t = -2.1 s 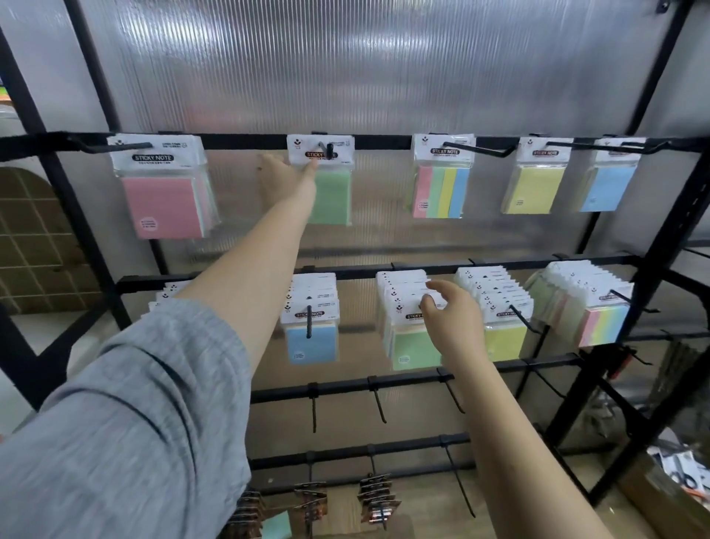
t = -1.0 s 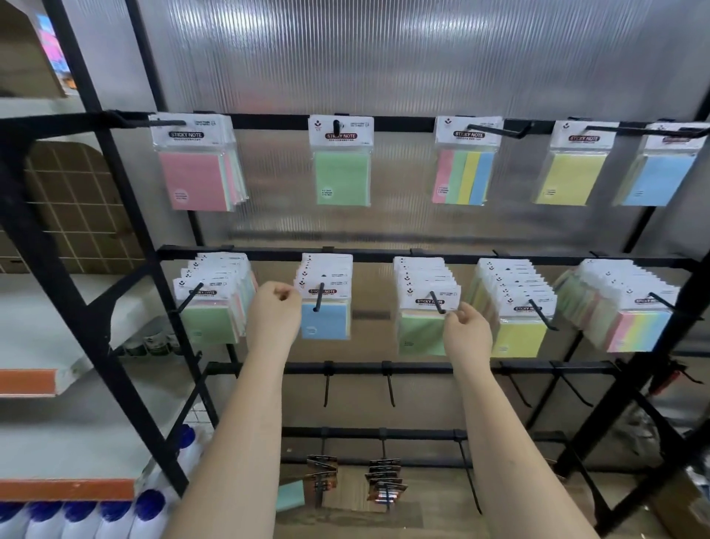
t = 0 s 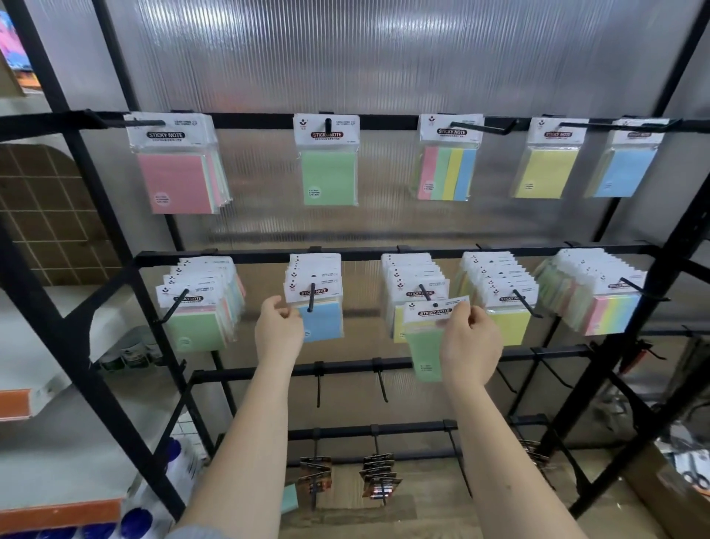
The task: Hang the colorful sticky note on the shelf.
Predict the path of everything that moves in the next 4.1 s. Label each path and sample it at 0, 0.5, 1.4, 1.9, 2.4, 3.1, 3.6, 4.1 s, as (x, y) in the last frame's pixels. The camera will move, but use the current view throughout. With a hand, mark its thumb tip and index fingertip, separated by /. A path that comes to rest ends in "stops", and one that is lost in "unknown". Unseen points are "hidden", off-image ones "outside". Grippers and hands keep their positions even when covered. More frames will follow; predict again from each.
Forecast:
green sticky note pack: (435, 339) (440, 318) (427, 287) (371, 263) (327, 177) (328, 175) (326, 172) (328, 162)
blue sticky note pack: (317, 311) (322, 314) (287, 335) (230, 311) (205, 297) (217, 289) (219, 282) (230, 266)
left hand: (288, 307)/(278, 294) (298, 308)/(303, 313) (278, 283)/(272, 305) (210, 258)/(214, 278) (176, 242)/(181, 264) (193, 239)/(194, 258) (194, 230)/(195, 252) (200, 220)/(203, 243)
right hand: (469, 304)/(454, 332) (477, 282)/(460, 305) (451, 241)/(440, 275) (391, 218)/(386, 252) (345, 124)/(344, 171) (348, 122)/(363, 168) (337, 133)/(332, 152) (335, 127)/(345, 133)

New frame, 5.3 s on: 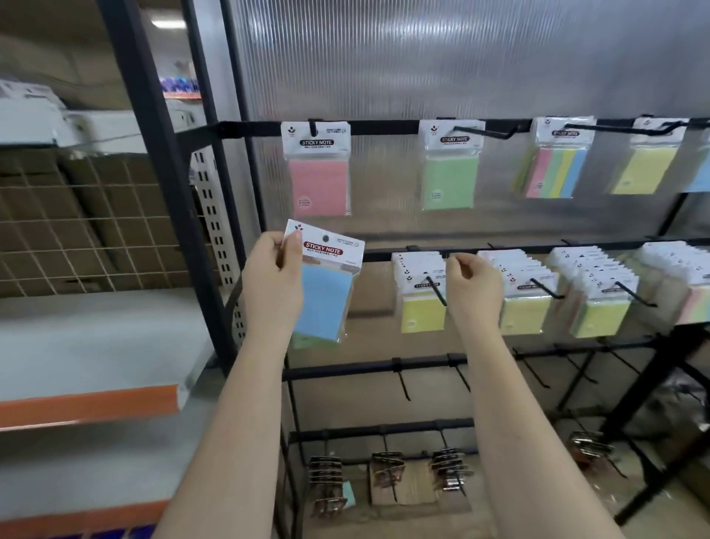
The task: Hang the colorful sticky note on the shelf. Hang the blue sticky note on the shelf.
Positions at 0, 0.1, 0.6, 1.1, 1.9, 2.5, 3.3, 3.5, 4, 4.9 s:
blue sticky note pack: (323, 284) (335, 286) (502, 286) outside outside outside outside outside outside outside
left hand: (295, 228)/(299, 249) (307, 230)/(312, 249) (487, 232)/(485, 254) outside outside outside outside outside outside outside/(708, 153)
right hand: (455, 259)/(444, 259) (462, 276)/(450, 282) (622, 300)/(616, 288) outside outside outside outside outside/(709, 267) outside/(708, 265) outside

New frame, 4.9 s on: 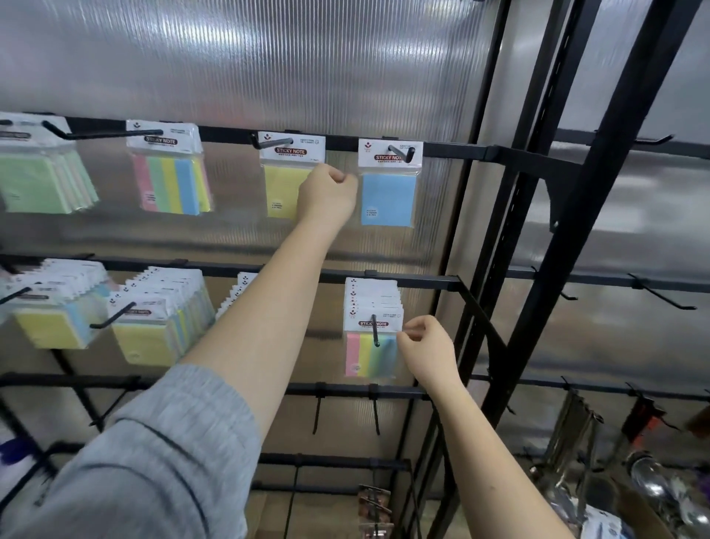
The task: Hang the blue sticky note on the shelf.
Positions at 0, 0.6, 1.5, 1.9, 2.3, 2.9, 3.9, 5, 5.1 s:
multicolor striped sticky note pack: (372, 343) (370, 348) (374, 381) (373, 372) (364, 368) (327, 360) (366, 320) (374, 290) (374, 287)
yellow sticky note pack: (247, 347) (247, 347) (251, 347) (258, 356) (250, 368) (205, 366) (254, 192) (292, 180) (293, 180)
left hand: (346, 173)/(346, 178) (266, 241)/(276, 246) (224, 325)/(237, 320) (239, 341)/(238, 337) (220, 339)/(238, 352) (184, 312)/(181, 346) (226, 132)/(218, 177) (275, 144)/(267, 160) (276, 143)/(267, 159)
right hand: (401, 332)/(403, 327) (387, 326)/(381, 345) (409, 336)/(393, 367) (412, 326)/(392, 354) (400, 321)/(378, 338) (367, 311)/(345, 344) (402, 269)/(382, 296) (400, 239)/(393, 272) (399, 236)/(391, 266)

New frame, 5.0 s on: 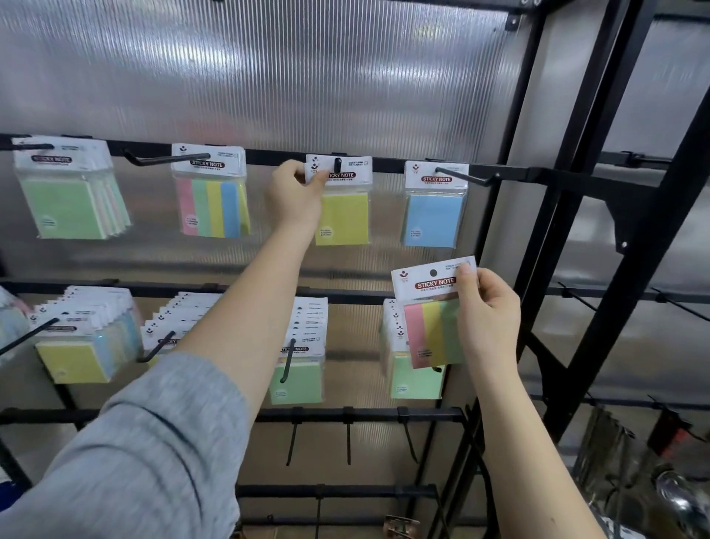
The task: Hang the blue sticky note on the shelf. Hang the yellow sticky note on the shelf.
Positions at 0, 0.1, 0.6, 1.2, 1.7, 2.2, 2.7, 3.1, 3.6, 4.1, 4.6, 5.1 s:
multicolor striped sticky note pack: (436, 315) (435, 311) (412, 309) (246, 356) (132, 353) (116, 214) (150, 213) (200, 200) (211, 195) stops
left hand: (323, 167)/(315, 183) (323, 166)/(314, 182) (277, 187)/(289, 203) (129, 276)/(153, 283) (44, 330)/(78, 319) (62, 317)/(82, 296) (66, 308)/(88, 294) (72, 296)/(94, 287) (73, 283)/(89, 276) (43, 301)/(64, 292) (7, 324)/(32, 314) outside/(8, 328)
right hand: (465, 261)/(455, 295) (463, 258)/(451, 289) (438, 258)/(428, 292) (273, 300)/(263, 352) (165, 288)/(145, 306) (136, 145)/(115, 187) (166, 152)/(148, 184) (212, 152)/(198, 170) (214, 157)/(219, 160) (230, 226)/(235, 226) (220, 343)/(244, 331) (207, 359)/(230, 348)

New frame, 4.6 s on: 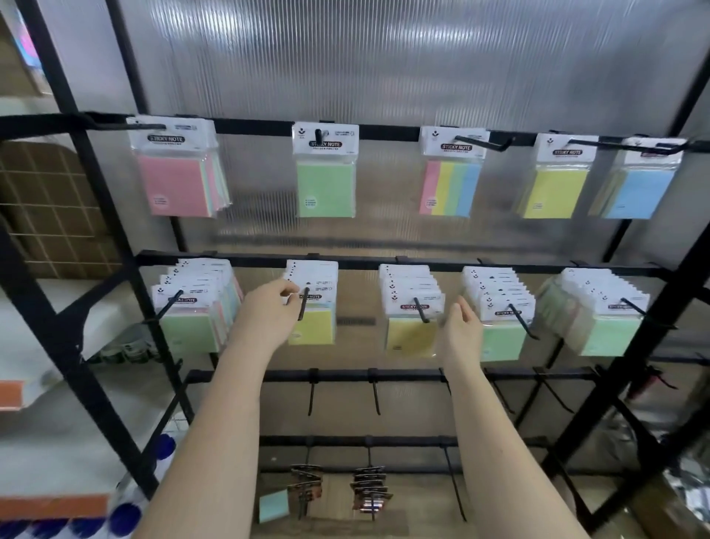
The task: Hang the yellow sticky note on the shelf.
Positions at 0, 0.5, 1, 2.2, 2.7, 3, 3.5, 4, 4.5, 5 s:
yellow sticky note pack: (413, 326) (413, 326) (409, 337) (462, 344) (469, 358) (483, 374) (603, 356) outside outside (678, 196)
yellow sticky note pack: (311, 317) (311, 317) (311, 317) (318, 323) (300, 354) (299, 366) (387, 333) (502, 322) (501, 312) (484, 291)
left hand: (290, 293)/(297, 284) (273, 306)/(282, 297) (270, 308)/(278, 301) (304, 306)/(310, 309) (273, 316)/(275, 343) (273, 323)/(279, 355) (367, 284)/(369, 314) (475, 276)/(476, 294) (469, 265)/(478, 290) (457, 244)/(458, 272)
right hand: (457, 308)/(460, 298) (444, 322)/(448, 312) (436, 315)/(418, 327) (495, 310)/(504, 340) (514, 316)/(511, 364) (524, 331)/(511, 375) (639, 312)/(620, 339) outside outside (691, 149)/(708, 183)

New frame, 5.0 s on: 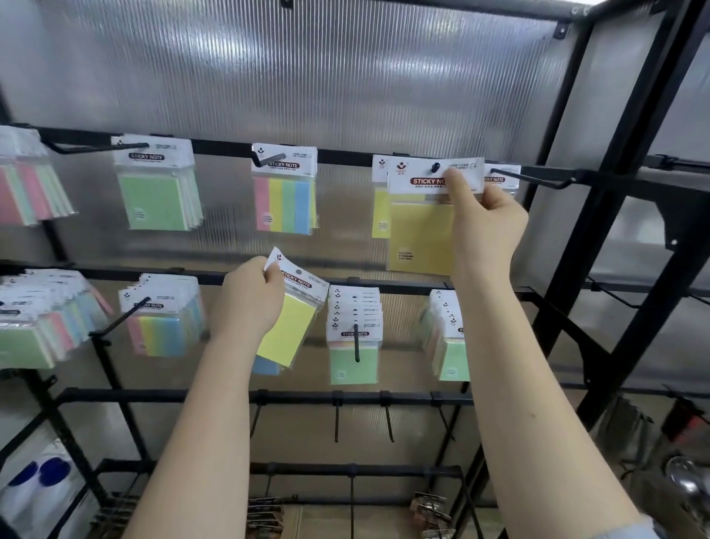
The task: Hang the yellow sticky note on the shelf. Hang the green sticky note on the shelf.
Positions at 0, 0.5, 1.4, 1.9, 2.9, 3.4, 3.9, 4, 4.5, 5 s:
yellow sticky note pack: (430, 218) (410, 207) (402, 199) (402, 199) hidden hidden hidden hidden hidden hidden
yellow sticky note pack: (287, 310) (285, 306) (288, 288) (351, 259) (424, 216) (403, 202) stops
left hand: (265, 261)/(264, 289) (264, 256)/(265, 284) (264, 240)/(267, 272) (336, 215)/(340, 231) (412, 175)/(408, 198) (398, 170)/(387, 189) (391, 167)/(375, 174) (375, 171)/(367, 181) (346, 255)/(352, 264) (319, 306)/(329, 310)
right hand: (448, 172)/(448, 205) (424, 173)/(427, 196) (430, 193)/(437, 192) (466, 291)/(464, 305) (474, 322)/(474, 311) (474, 307)/(475, 296) (472, 297)/(472, 287) (475, 299)/(475, 289) (509, 322)/(504, 311) (493, 340)/(496, 334)

